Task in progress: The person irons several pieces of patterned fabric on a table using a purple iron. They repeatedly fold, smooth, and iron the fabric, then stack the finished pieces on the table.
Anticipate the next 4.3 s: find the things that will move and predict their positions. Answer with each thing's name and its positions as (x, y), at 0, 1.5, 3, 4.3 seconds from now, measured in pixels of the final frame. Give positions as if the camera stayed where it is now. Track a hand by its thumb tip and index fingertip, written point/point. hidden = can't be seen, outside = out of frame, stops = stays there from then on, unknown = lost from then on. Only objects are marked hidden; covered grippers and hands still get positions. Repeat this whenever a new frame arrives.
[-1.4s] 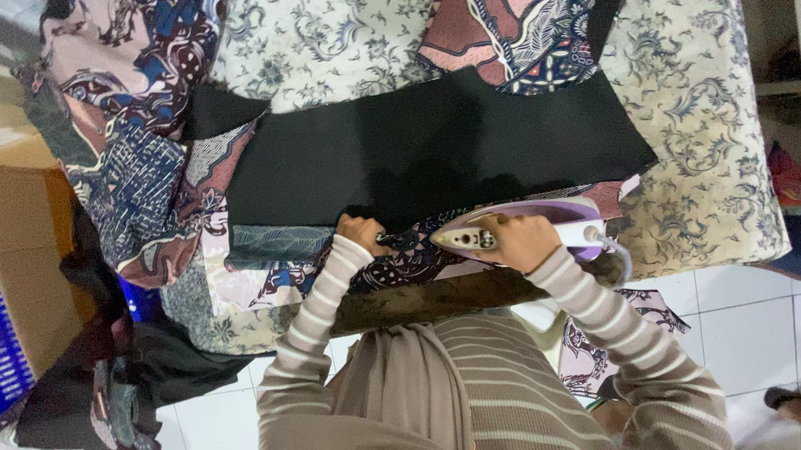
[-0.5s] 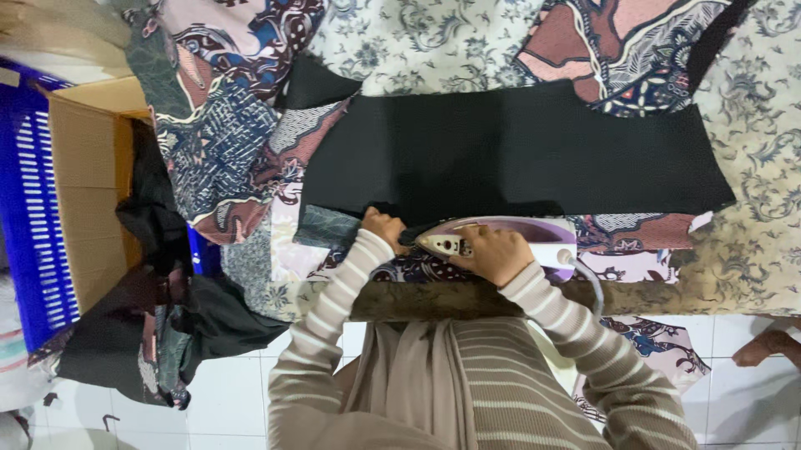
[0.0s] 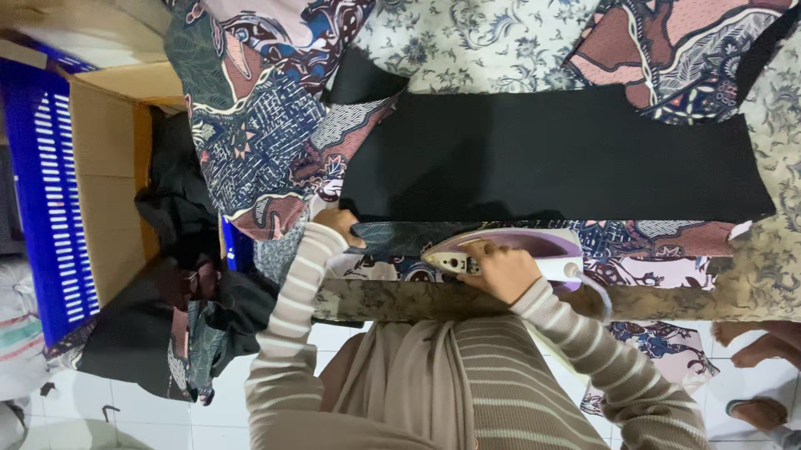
purple and white iron: (507, 257) (410, 259) outside outside
batik fabric panel with black lining: (551, 172) (562, 173) (664, 160) outside
left hand: (361, 246)/(354, 234) (348, 228)/(349, 223) (727, 225)/(689, 212) outside
right hand: (462, 277)/(471, 244) (377, 274)/(389, 242) outside outside

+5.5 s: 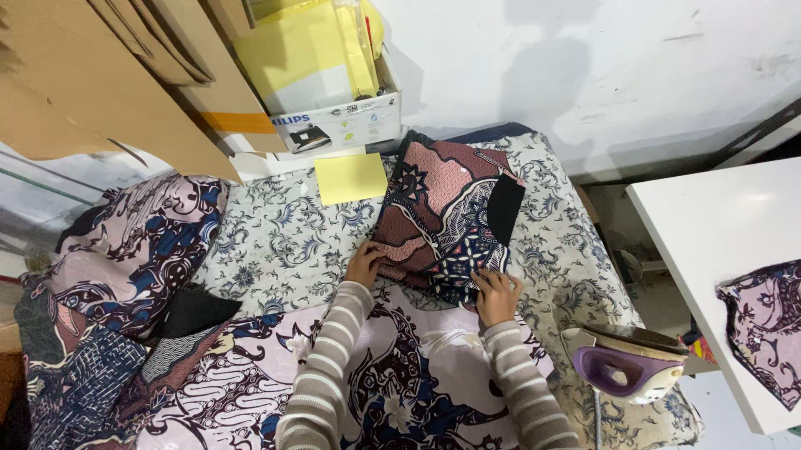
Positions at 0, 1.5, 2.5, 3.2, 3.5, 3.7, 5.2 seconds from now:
batik fabric panel with black lining: (444, 222) (326, 372) (483, 184) (464, 188) stops
batik fabric panel with black lining: (106, 373) (106, 373) (106, 373) (106, 373) (106, 373) (106, 373) (337, 406)
left hand: (377, 263)/(383, 252) (228, 430)/(230, 415) (390, 222)/(397, 219) (252, 400)/(252, 383) outside outside (258, 444)/(244, 419)
right hand: (482, 290)/(473, 274) outside (533, 274)/(523, 256) (404, 343)/(391, 329) (311, 374)/(294, 359) (233, 388)/(211, 378) (395, 431)/(395, 401)

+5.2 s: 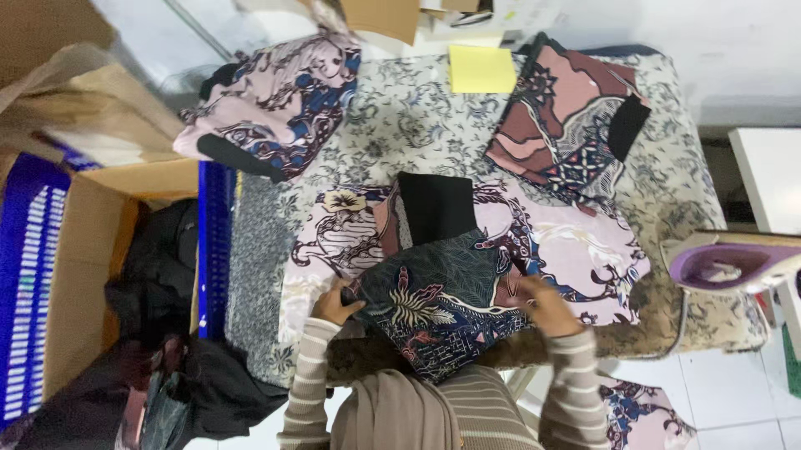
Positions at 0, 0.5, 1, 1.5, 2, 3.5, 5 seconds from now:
batik fabric panel with black lining: (432, 285) (548, 277) (611, 316) (461, 178) (459, 210) (468, 239) (484, 234)
left hand: (364, 302)/(348, 281) (485, 316)/(498, 268) (458, 349)/(459, 325) (282, 239)/(255, 233) (345, 281)/(339, 264) (344, 296)/(325, 282) (536, 304)/(534, 269)
right hand: (506, 301)/(506, 278) (644, 308)/(646, 304) outside (739, 180)/(741, 177) (585, 258)/(583, 232) (610, 273)/(614, 254) (673, 280)/(680, 262)

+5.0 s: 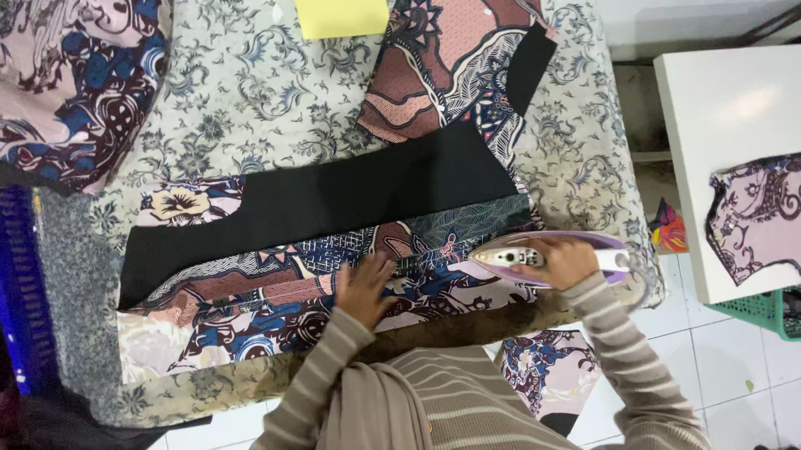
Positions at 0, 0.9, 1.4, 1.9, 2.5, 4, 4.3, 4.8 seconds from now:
purple and white iron: (557, 257) (556, 252) (528, 264) (432, 285) (448, 281) (280, 328) (320, 321) (334, 318)
batik fabric panel with black lining: (338, 225) (332, 234) (331, 227) (331, 232) (333, 232) (319, 238) (313, 238) (308, 238)
left hand: (396, 300)/(390, 262) (177, 314)/(165, 320) (173, 312)/(165, 317) (171, 308)/(161, 312) (166, 311)/(156, 316) (177, 320)/(172, 315) (182, 338)/(173, 322) (177, 324)/(174, 312)
right hand: (519, 264)/(529, 238) (526, 264)/(542, 235) (499, 271)/(518, 239) (387, 299)/(406, 269) (406, 300)/(432, 284) (209, 364)/(228, 325) (249, 354)/(266, 316) (256, 353)/(277, 312)

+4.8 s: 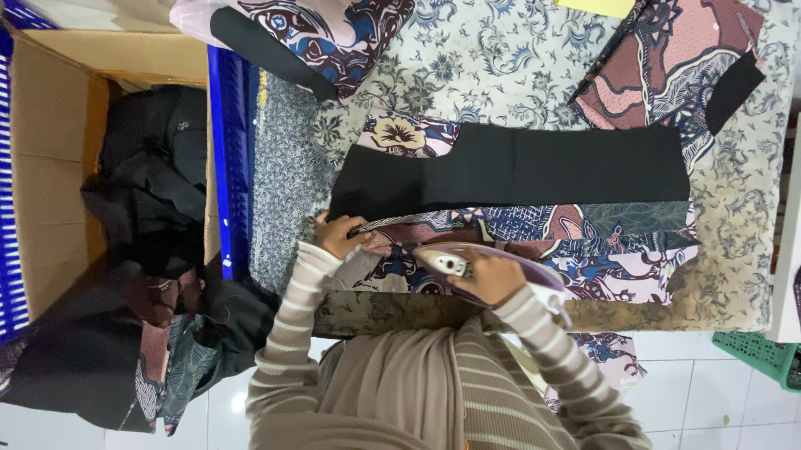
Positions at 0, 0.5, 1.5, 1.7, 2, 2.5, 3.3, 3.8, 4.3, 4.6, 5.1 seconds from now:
purple and white iron: (491, 271) (426, 271) (682, 277) (738, 278) (777, 267) (777, 267) (777, 267) (777, 267) (797, 289) (770, 320) (733, 289)
batik fabric panel with black lining: (516, 190) (505, 190) (515, 200) (505, 206) (535, 202) (507, 187) (513, 197) stops
left hand: (369, 236)/(366, 225) (316, 241)/(317, 236) (368, 253)/(367, 254) (328, 274)/(322, 279) (339, 263)/(314, 256) (366, 245)/(361, 234) (504, 244)/(514, 218) (632, 302)/(653, 273) (666, 303)/(679, 275) (668, 305)/(680, 281) (642, 278)/(649, 245)
right hand: (447, 282)/(467, 251) (383, 288)/(399, 261) unknown

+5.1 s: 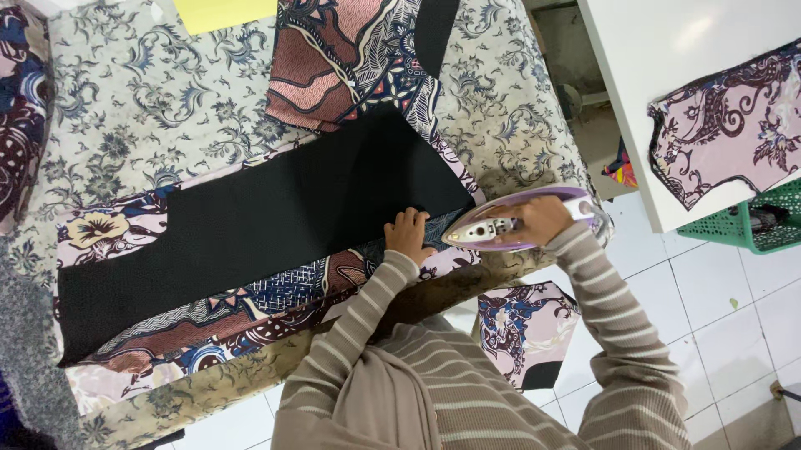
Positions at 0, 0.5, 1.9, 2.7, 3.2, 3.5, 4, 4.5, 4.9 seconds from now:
purple and white iron: (523, 220) (521, 220) (440, 254) (395, 273) (366, 283) (333, 298) (294, 317) (253, 318) (240, 338)
batik fabric panel with black lining: (273, 240) (271, 242) (278, 240) (279, 239) (270, 237) (259, 238) (257, 239) (249, 246) (250, 244)
left hand: (436, 251)/(425, 218) (431, 259)/(418, 230) (358, 286)/(346, 279) (291, 320)/(279, 308) (254, 325)/(246, 314) (229, 336)/(217, 324) (148, 363)/(137, 356) (144, 378)/(134, 365) (150, 375)/(136, 365)
right hand: (499, 242)/(495, 213) (495, 244)/(490, 214) (408, 286)/(399, 258) (355, 307)/(359, 276) (322, 323)/(321, 289) (281, 342)/(276, 306) (232, 364)/(226, 329) (181, 365)/(182, 332) (168, 392)/(163, 357)

